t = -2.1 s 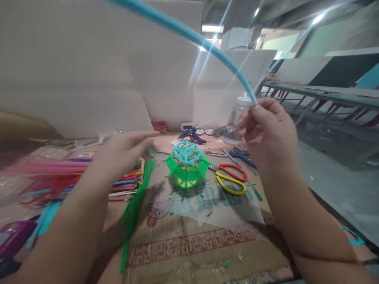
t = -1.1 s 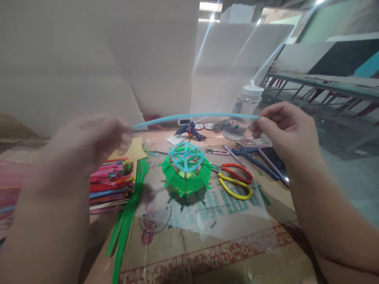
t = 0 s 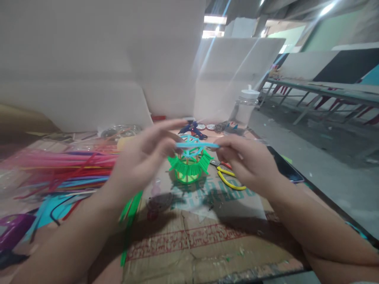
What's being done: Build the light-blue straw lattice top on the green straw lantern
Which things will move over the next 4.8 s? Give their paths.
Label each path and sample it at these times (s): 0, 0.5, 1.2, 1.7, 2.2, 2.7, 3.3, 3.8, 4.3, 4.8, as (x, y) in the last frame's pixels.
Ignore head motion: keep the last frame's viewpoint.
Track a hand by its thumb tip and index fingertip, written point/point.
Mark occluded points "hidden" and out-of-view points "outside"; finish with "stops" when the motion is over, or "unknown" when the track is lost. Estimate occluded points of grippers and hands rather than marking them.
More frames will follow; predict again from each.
long light-blue straw: (200, 145) (208, 188) (210, 141) (216, 136) (202, 142) (202, 143) (205, 139) (206, 135) (199, 135) (199, 135)
green straw lantern with blue lattice: (189, 163) (189, 163) (189, 163) (189, 163) (188, 161) (188, 159) (187, 156) (188, 157) (188, 160) (189, 161)
left hand: (168, 131)/(179, 123) (174, 148)/(179, 143) (167, 138)/(170, 137) (185, 140)/(195, 141) (188, 141)/(197, 141) (191, 141)/(194, 143) (183, 127)/(178, 126) (185, 137)/(193, 142) (188, 141)/(194, 142) (188, 141)/(192, 143)
right hand: (217, 150)/(209, 154) (209, 187)/(212, 193) (217, 138)/(216, 142) (209, 139)/(207, 142) (196, 146)/(193, 150) (196, 147)/(201, 154) (195, 144)/(198, 150) (199, 138)/(191, 139) (195, 140)/(190, 143) (196, 140)/(191, 142)

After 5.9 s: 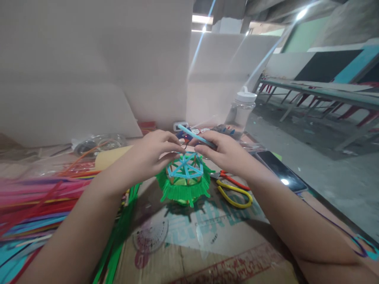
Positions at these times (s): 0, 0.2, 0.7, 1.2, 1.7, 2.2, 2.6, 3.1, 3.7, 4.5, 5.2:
long light-blue straw: (204, 140) (201, 137) (191, 153) (196, 157) (194, 160) (196, 175) (196, 167) (195, 163) (187, 163) (277, 92) (207, 122)
left hand: (181, 155)/(185, 154) (177, 148)/(182, 148) (169, 159)/(172, 158) (163, 157)/(167, 160) (157, 156)/(163, 154) (176, 194)/(180, 151) (167, 175)/(174, 159) (168, 165)/(168, 167) (168, 165)/(168, 169) (163, 156)/(169, 151) (152, 147)/(157, 148)
right hand: (196, 145)/(191, 148) (206, 139)/(199, 143) (197, 153)/(196, 155) (205, 159)/(198, 160) (203, 164)/(198, 163) (209, 177)/(205, 181) (206, 171)/(202, 171) (205, 169)/(200, 169) (193, 162)/(187, 164) (257, 103)/(250, 93) (271, 106)/(266, 117)

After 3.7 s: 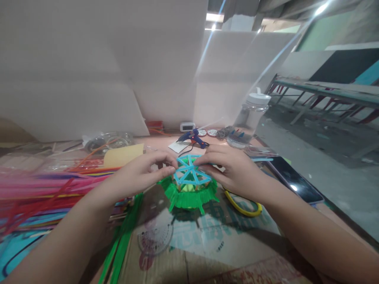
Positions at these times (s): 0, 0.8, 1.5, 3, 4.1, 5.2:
long light-blue straw: (195, 166) (311, 99) (220, 126) (198, 164) (206, 166) (205, 167)
left hand: (177, 168)/(175, 172) (172, 159)/(178, 154) (162, 149)/(165, 150) (174, 163)/(176, 163) (175, 167)/(174, 169) (174, 163)/(176, 167)
right hand: (202, 166)/(195, 168) (283, 109)/(277, 98) (295, 112)/(288, 123) (208, 165)/(199, 166) (213, 167)/(210, 169) (212, 167)/(209, 170)

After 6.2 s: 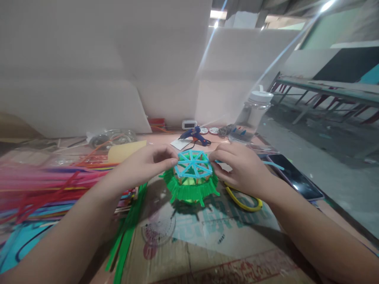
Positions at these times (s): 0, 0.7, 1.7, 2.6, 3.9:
long light-blue straw: (207, 162) (209, 159) (222, 164) (229, 149) (209, 137)
left hand: (181, 161)/(178, 165) (178, 154)/(178, 152) (222, 177)/(219, 173) (193, 159)/(186, 158) (186, 152)/(188, 150)
right hand: (213, 162)/(210, 164) (216, 161)/(213, 164) (229, 173)/(223, 175) unknown

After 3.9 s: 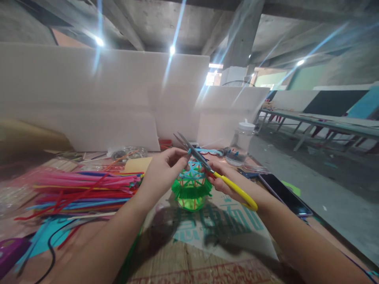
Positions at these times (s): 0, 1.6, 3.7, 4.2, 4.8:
long light-blue straw: (204, 151) (205, 161) stops
red and yellow scissors: (218, 175) hidden (217, 185) stops
dark blue hot glue gun: (197, 154) (197, 154) hidden (218, 166) (218, 168)
left hand: (189, 158)/(190, 158) (188, 153)/(188, 155) (179, 174)/(180, 178) (179, 176)/(180, 180) (181, 176)/(181, 181)

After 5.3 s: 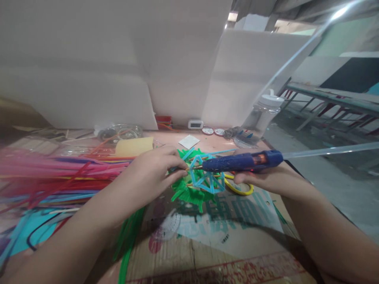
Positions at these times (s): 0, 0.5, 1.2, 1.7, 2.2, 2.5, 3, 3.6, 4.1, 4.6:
green straw lantern with blue lattice: (198, 179) (199, 179) (198, 179) (193, 173) (194, 174) (194, 174) (193, 174) (193, 173) (194, 174) (191, 171)
dark blue hot glue gun: (240, 163) (241, 162) (243, 166) (262, 153) (252, 156) (249, 155) (248, 154) (250, 154) (247, 154) (270, 146)
left hand: (186, 171)/(186, 174) (185, 170)/(187, 174) (185, 170)/(186, 173) (177, 162)/(176, 166) (178, 163)/(177, 167) (178, 163)/(177, 168) (178, 163)/(177, 168) (177, 163)/(177, 167) (178, 163)/(177, 167) (175, 160)/(172, 165)
right hand: (226, 181)/(228, 171) (225, 179)/(233, 175) (226, 183)/(229, 174) (244, 171)/(239, 168) (236, 173)/(228, 161) (234, 171)/(231, 164) (232, 170)/(227, 158) (233, 172)/(224, 153) (233, 170)/(228, 158) (251, 163)/(240, 157)

